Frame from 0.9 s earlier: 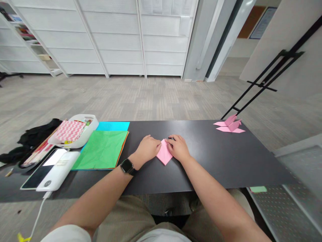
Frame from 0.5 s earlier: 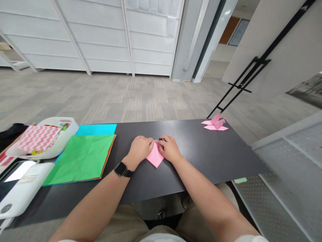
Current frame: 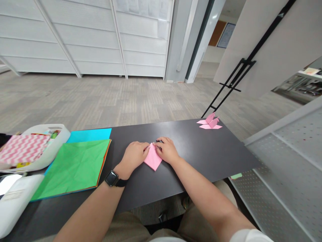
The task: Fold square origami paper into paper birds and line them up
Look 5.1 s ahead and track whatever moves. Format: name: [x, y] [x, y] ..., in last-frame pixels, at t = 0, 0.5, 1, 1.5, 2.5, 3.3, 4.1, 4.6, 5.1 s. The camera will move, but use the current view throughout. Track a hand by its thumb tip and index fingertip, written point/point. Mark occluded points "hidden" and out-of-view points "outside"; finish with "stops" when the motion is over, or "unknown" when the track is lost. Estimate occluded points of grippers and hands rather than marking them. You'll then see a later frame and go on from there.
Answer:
pink folded origami paper: [153, 157] [154, 158] [155, 157] [150, 150] [152, 147] [156, 148] stops
left hand: [149, 147]/[150, 148] [150, 151]/[152, 150] [151, 153]/[153, 146] [145, 147]/[148, 144] [148, 149]/[152, 145] [151, 154]/[156, 149] [152, 154]/[156, 153] [154, 152]/[157, 151] [154, 155]/[156, 154]
right hand: [157, 147]/[152, 145] [157, 147]/[152, 145] [158, 146]/[155, 143] [159, 150]/[153, 146] [161, 147]/[155, 145] [163, 146]/[158, 145] [162, 146]/[160, 147] stops

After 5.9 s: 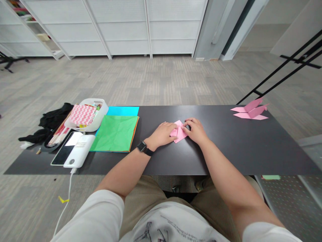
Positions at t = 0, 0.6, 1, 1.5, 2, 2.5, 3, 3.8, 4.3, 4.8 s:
left hand: [177, 137]/[179, 130] [178, 137]/[180, 132] [178, 135]/[181, 131] [176, 132]/[180, 129] [176, 134]/[181, 128] [178, 139]/[181, 129] [179, 140]/[181, 124] [174, 131]/[177, 127] [170, 132]/[173, 133] [172, 129]/[170, 130]
right hand: [183, 128]/[183, 128] [184, 124]/[184, 122] [184, 125]/[184, 122] [178, 135]/[180, 122] [179, 133]/[183, 120] [186, 123]/[189, 116] [181, 129]/[179, 126] [184, 127]/[180, 125] [182, 131]/[178, 128] [180, 136]/[177, 133]

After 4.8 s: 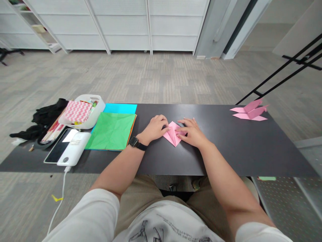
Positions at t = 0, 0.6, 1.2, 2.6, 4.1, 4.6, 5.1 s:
left hand: [170, 128]/[168, 129] [169, 127]/[169, 128] [172, 128]/[175, 129] [172, 133]/[174, 123] [173, 139]/[173, 123] [175, 138]/[176, 125] [176, 136]/[175, 128]
right hand: [178, 135]/[175, 132] [178, 136]/[172, 130] [182, 130]/[177, 128] [179, 127]/[176, 127] [179, 131]/[176, 126] [178, 132]/[175, 126] [181, 128]/[180, 124]

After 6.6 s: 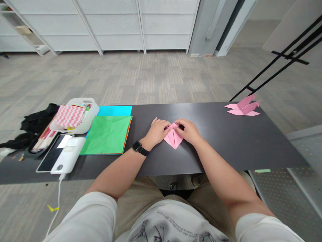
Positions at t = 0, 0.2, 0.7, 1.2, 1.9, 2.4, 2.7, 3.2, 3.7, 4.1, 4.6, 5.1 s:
left hand: [170, 128]/[170, 129] [169, 128]/[169, 129] [168, 127]/[168, 129] [164, 131]/[168, 134] [166, 137]/[171, 132] [165, 138]/[172, 132] [166, 138]/[173, 132] [168, 135]/[174, 131] [168, 136]/[173, 130] [166, 135]/[167, 133] [169, 132]/[167, 129] [166, 127]/[166, 128]
right hand: [176, 128]/[173, 126] [176, 129]/[173, 128] [176, 128]/[173, 129] [178, 131]/[172, 132] [177, 131]/[169, 128] [183, 128]/[176, 127] [186, 127]/[179, 126] [177, 128]/[173, 127] [176, 127]/[173, 127] [175, 127]/[173, 127] [176, 131]/[172, 127] [175, 130]/[173, 125]

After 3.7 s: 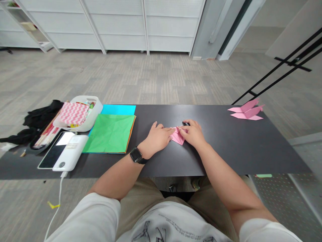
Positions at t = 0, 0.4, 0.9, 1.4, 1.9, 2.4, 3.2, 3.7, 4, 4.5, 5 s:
left hand: [171, 137]/[176, 131] [170, 136]/[170, 134] [172, 133]/[170, 130] [170, 128]/[169, 129] [169, 130]/[174, 130] [175, 132]/[174, 129] [167, 131]/[174, 130] [171, 129]/[175, 129] [170, 126]/[174, 126] [168, 130]/[172, 127] [172, 128]/[169, 130]

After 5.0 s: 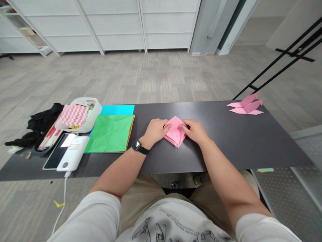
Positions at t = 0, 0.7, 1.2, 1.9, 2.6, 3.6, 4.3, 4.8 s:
pink folded origami paper: [176, 132] [175, 131] [176, 133] [177, 133] [175, 124] [176, 126] [175, 125] [175, 123]
left hand: [171, 126]/[168, 127] [167, 126]/[169, 120] [168, 125]/[171, 114] [176, 136]/[175, 133] [173, 133]/[169, 130] [173, 131]/[174, 127] [171, 129]/[173, 129] [174, 132]/[174, 133]
right hand: [180, 125]/[176, 124] [181, 125]/[178, 124] [182, 125]/[175, 127] [188, 120]/[180, 126] [184, 122]/[183, 117] [184, 123]/[182, 122] [180, 127]/[178, 128] [178, 132]/[175, 132]

